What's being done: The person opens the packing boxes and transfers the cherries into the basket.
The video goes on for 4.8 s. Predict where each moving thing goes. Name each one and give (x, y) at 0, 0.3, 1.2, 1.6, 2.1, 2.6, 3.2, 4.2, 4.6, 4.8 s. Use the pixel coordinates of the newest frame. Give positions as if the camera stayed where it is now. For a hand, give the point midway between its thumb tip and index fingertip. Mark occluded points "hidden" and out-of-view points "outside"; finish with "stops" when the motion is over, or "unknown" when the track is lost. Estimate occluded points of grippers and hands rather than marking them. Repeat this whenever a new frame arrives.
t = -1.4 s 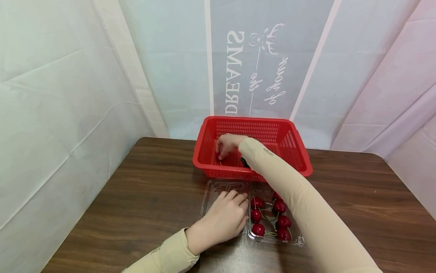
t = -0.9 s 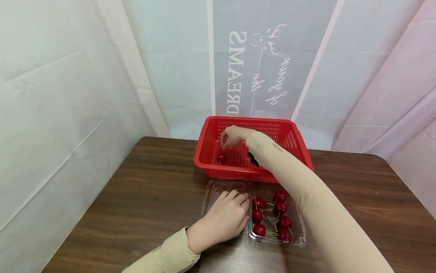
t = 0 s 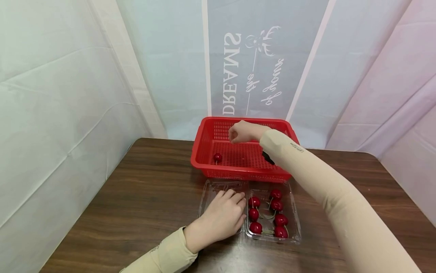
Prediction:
right hand: (234, 143) (239, 144) (256, 154) (261, 160) (265, 167) (269, 176) (269, 192) (262, 204) stops

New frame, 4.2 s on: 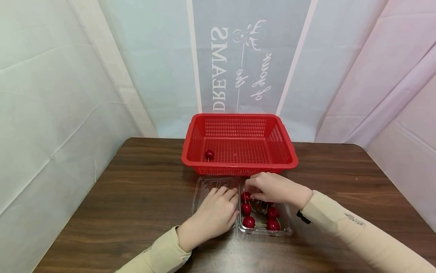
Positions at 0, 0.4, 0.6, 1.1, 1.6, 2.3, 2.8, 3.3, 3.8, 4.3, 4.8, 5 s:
dark red cherry: (246, 197) (246, 196) (246, 196) (247, 195) (247, 195) (248, 196) (250, 194) (255, 187) (259, 182) (261, 177) (261, 172) (261, 168)
right hand: (254, 198) (252, 199) (251, 200) (250, 201) (250, 202) (250, 201) (254, 198) (260, 192) (263, 187) (264, 181) (264, 174) (264, 171)

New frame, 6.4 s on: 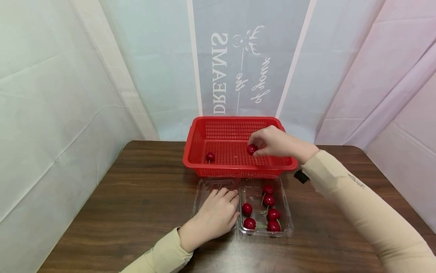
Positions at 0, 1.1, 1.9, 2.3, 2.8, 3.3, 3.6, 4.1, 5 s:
dark red cherry: (252, 149) (240, 139) (233, 140) (231, 141) (229, 141) (227, 143) (226, 144) (224, 146) (222, 151)
right hand: (255, 151) (243, 141) (236, 141) (234, 142) (232, 142) (230, 144) (229, 145) (226, 147) (224, 151)

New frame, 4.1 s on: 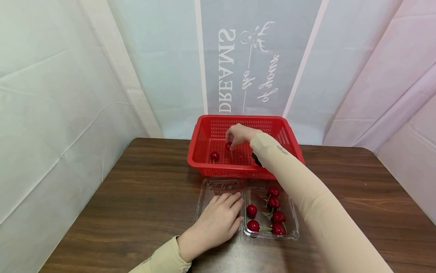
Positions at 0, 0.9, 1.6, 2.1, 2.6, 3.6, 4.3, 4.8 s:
dark red cherry: (229, 146) (227, 150) (225, 154) (224, 155) stops
right hand: (232, 146) (229, 151) (229, 154) (226, 155) (226, 155) (225, 154) (228, 143) (237, 142)

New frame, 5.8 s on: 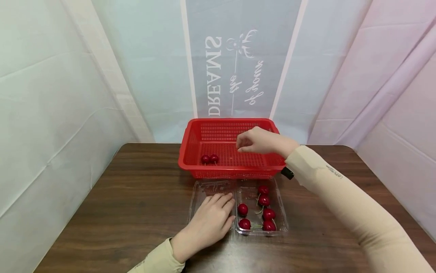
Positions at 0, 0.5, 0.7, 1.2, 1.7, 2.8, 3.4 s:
right hand: (242, 153) (245, 162) (248, 166) (250, 180) (250, 196) (246, 212) (246, 215)

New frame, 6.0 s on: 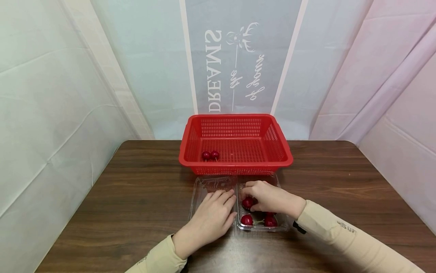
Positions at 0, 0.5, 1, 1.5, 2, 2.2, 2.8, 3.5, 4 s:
dark red cherry: (247, 203) (248, 201) (249, 199) (252, 193) (253, 186) (253, 183) (252, 181) (252, 170) (250, 163)
right hand: (251, 208) (252, 207) (253, 205) (255, 200) (257, 193) (257, 189) (255, 187) (255, 176) (253, 169)

